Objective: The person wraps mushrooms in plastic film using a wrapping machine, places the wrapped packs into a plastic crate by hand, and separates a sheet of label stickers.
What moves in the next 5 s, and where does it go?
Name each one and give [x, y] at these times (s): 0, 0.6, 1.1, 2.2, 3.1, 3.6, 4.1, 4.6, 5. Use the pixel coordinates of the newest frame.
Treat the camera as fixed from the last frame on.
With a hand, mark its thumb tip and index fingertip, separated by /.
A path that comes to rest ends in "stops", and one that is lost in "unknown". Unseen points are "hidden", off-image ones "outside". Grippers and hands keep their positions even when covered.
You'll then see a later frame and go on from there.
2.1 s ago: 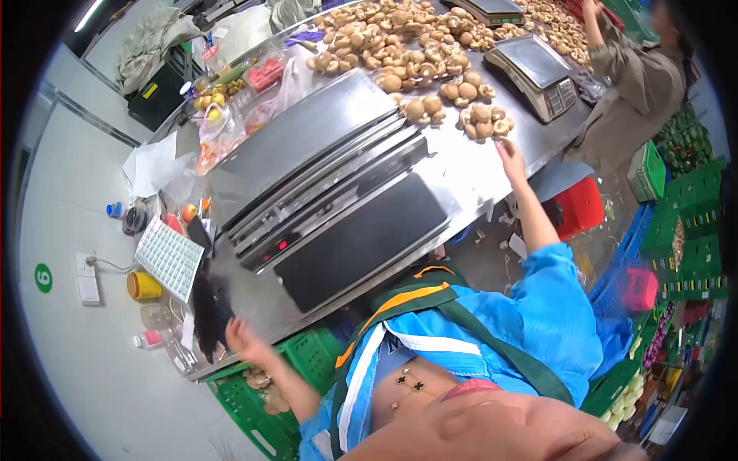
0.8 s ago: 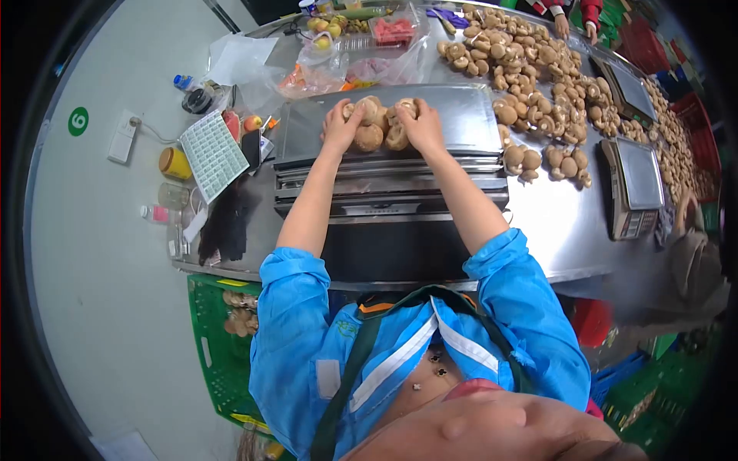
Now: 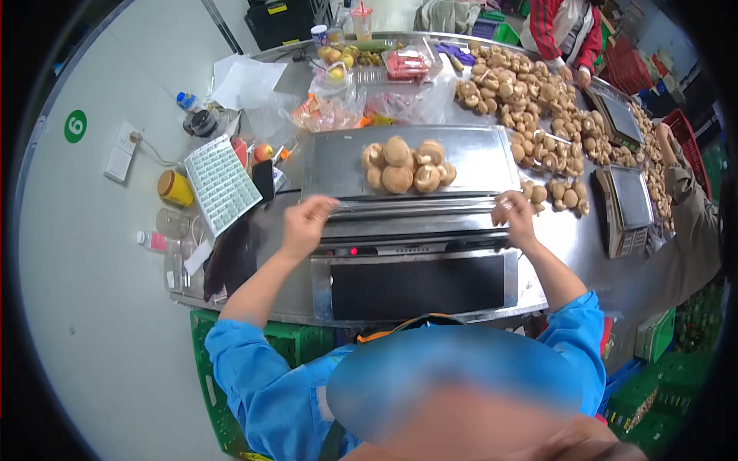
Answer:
clear tray of mushrooms: [406, 166] [411, 200] [413, 274] [402, 376] [243, 380] [252, 384] stops
clear tray of mushrooms: [548, 151] [548, 151] [548, 151] [548, 151] [548, 151] [548, 151] [553, 155] [555, 154] [569, 139]
left hand: [336, 201]/[340, 195] [364, 175]/[368, 175] [362, 269]/[367, 278] [398, 363]/[422, 355] [231, 389]/[229, 393] [507, 197]/[509, 172] [556, 139]/[538, 125] [557, 144]/[541, 127] [568, 131]/[551, 114]
right hand: [500, 199]/[495, 202] [450, 162]/[446, 167] [460, 263]/[459, 261] [414, 399]/[388, 363] [308, 368]/[305, 363] [577, 220]/[574, 213] [578, 152]/[581, 150] [572, 151]/[578, 147] [587, 140]/[592, 136]

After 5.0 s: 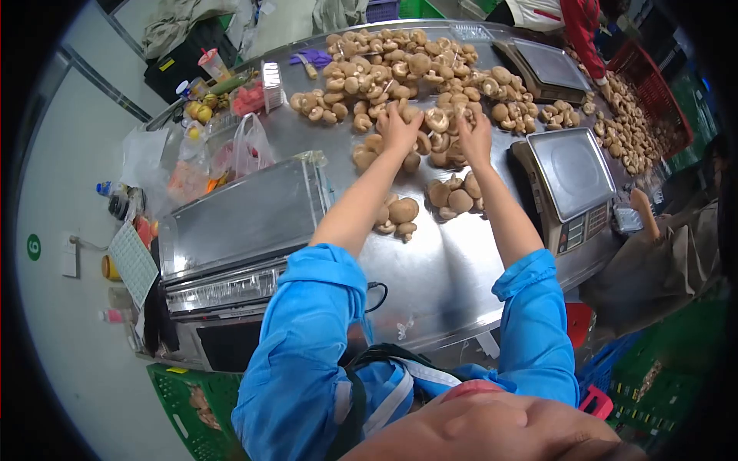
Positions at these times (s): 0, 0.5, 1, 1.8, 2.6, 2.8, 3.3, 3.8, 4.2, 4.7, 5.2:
clear tray of mushrooms: [435, 123] [238, 224] [194, 250] [216, 233] [246, 339] [250, 355] [286, 381] [255, 409] [213, 442] stops
left hand: [422, 115]/[393, 100] [219, 214]/[205, 197] [167, 298]/[173, 291] [176, 223]/[180, 215] [206, 339]/[216, 344] [200, 349]/[207, 359] [268, 374]/[276, 380] [225, 415]/[241, 406] [202, 452]/[207, 448] [192, 439]/[192, 444] [341, 362]/[337, 333]
right hand: [458, 117]/[470, 107] [245, 224]/[257, 188] [274, 275]/[262, 253] [216, 203]/[215, 200] [274, 331]/[281, 334] [293, 346]/[299, 353] [275, 369]/[274, 369] [241, 424]/[236, 398] [203, 450]/[189, 438] [220, 433]/[218, 425] [414, 275]/[422, 260]

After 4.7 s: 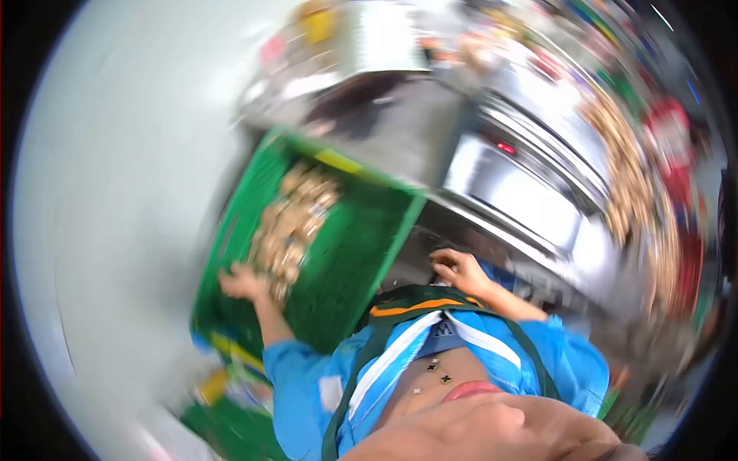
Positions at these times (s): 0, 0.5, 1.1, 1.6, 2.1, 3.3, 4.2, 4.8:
clear tray of mushrooms: [604, 199] [604, 199] [598, 198] [624, 208] [574, 126] [558, 119] [545, 199] [538, 263]
left hand: [234, 264]/[223, 270] [613, 243]/[617, 227] [599, 173]/[588, 165] [626, 186]/[618, 175] [574, 104]/[554, 93] [545, 82]/[543, 81] [514, 175]/[511, 184] [540, 234]/[541, 238]
right hand: [438, 267]/[434, 256] [614, 233]/[613, 230] [608, 202]/[612, 206] [628, 210]/[636, 214] [589, 129]/[597, 129] [587, 117]/[583, 117] [574, 215]/[570, 219] [539, 246]/[530, 250]

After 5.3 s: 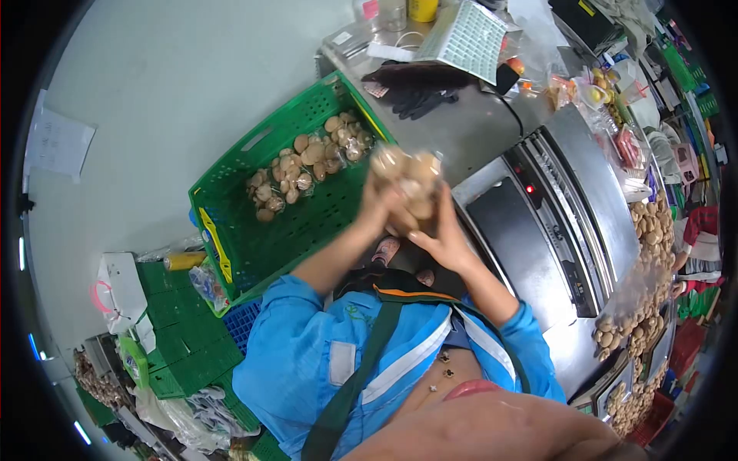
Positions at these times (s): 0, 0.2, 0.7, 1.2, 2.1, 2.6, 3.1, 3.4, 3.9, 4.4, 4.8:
clear tray of mushrooms: [405, 187] [349, 173] [376, 175] stops
clear tray of mushrooms: [643, 297] [643, 297] [643, 297] [644, 303] [659, 290] [608, 198] [611, 194] [611, 194] [597, 207] [544, 249] [488, 285]
left hand: [401, 185]/[390, 161] [339, 163]/[346, 163] [380, 163]/[374, 165] [651, 293]/[656, 272] [670, 275]/[664, 267] [621, 173]/[608, 169] [562, 164]/[571, 176] [632, 114]/[633, 124] [599, 166]/[595, 174] [524, 211]/[516, 218] [469, 271]/[467, 272]
right hand: [411, 235]/[442, 185] [418, 197]/[431, 172] [541, 305]/[541, 299] [644, 326]/[643, 325] [667, 306]/[666, 311] [620, 214]/[630, 225] [604, 270]/[605, 258] [676, 253]/[675, 244] [621, 230]/[612, 226] [568, 284]/[557, 285] [506, 291]/[497, 285]

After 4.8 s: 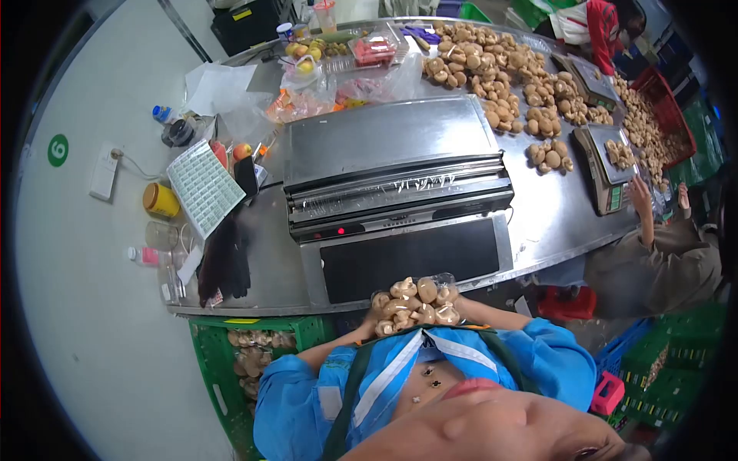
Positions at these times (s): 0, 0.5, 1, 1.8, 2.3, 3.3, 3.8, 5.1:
clear tray of mushrooms: [415, 307] [401, 338] [256, 436] [276, 433] stops
clear tray of mushrooms: [549, 157] [549, 157] [549, 157] [549, 157] [549, 157] [455, 120] [383, 134] [399, 214]
left hand: [391, 321]/[394, 319] [381, 337]/[405, 323] [258, 444]/[258, 437] [240, 409]/[231, 412] [551, 208]/[542, 186] [446, 118]/[414, 103] [320, 176]/[326, 154] [341, 203]/[355, 214]
right hand: [430, 291]/[420, 298] [425, 340]/[401, 301] [293, 399]/[269, 382] [353, 377]/[346, 361] [583, 175]/[581, 171] [476, 102]/[477, 95] [452, 150]/[447, 136] [445, 182]/[440, 198]

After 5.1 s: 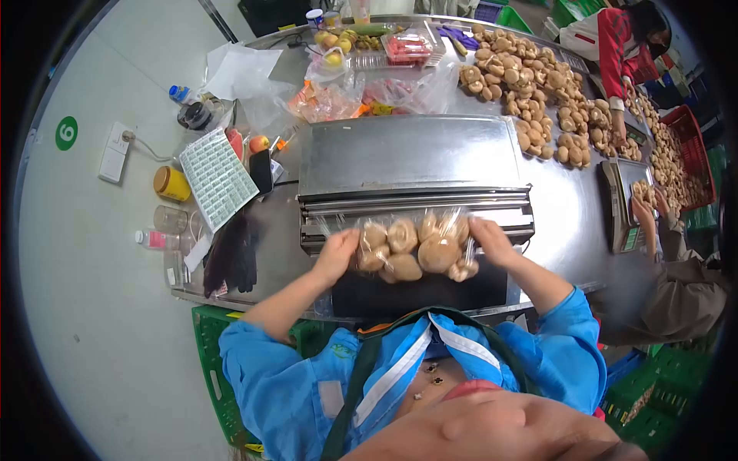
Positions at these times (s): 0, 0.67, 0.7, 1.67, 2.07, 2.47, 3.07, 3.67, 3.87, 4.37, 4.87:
clear tray of mushrooms: [415, 247] [417, 329] [419, 329] [537, 406] [371, 351] [250, 368] [296, 361] hidden hidden hidden hidden
clear tray of mushrooms: [573, 150] [573, 150] [573, 150] [573, 150] [573, 150] [573, 150] [573, 150] [573, 150] [573, 150] [571, 149] [587, 133]
left hand: [357, 228]/[370, 238] [368, 303]/[366, 311] [374, 302]/[373, 309] [522, 413]/[533, 391] [354, 371]/[355, 336] [240, 373]/[243, 366] [291, 366]/[294, 366] [503, 263]/[504, 255] [580, 188]/[571, 171] [585, 155]/[563, 133] [589, 142]/[568, 109]
right hand: [468, 219]/[459, 233] [447, 319]/[438, 329] [441, 317]/[430, 326] [527, 421]/[541, 406] [454, 388]/[471, 362] [355, 362]/[355, 339] [353, 353]/[352, 331] [560, 255]/[560, 246] [599, 196]/[598, 190] [590, 142]/[591, 140] [602, 138]/[614, 129]

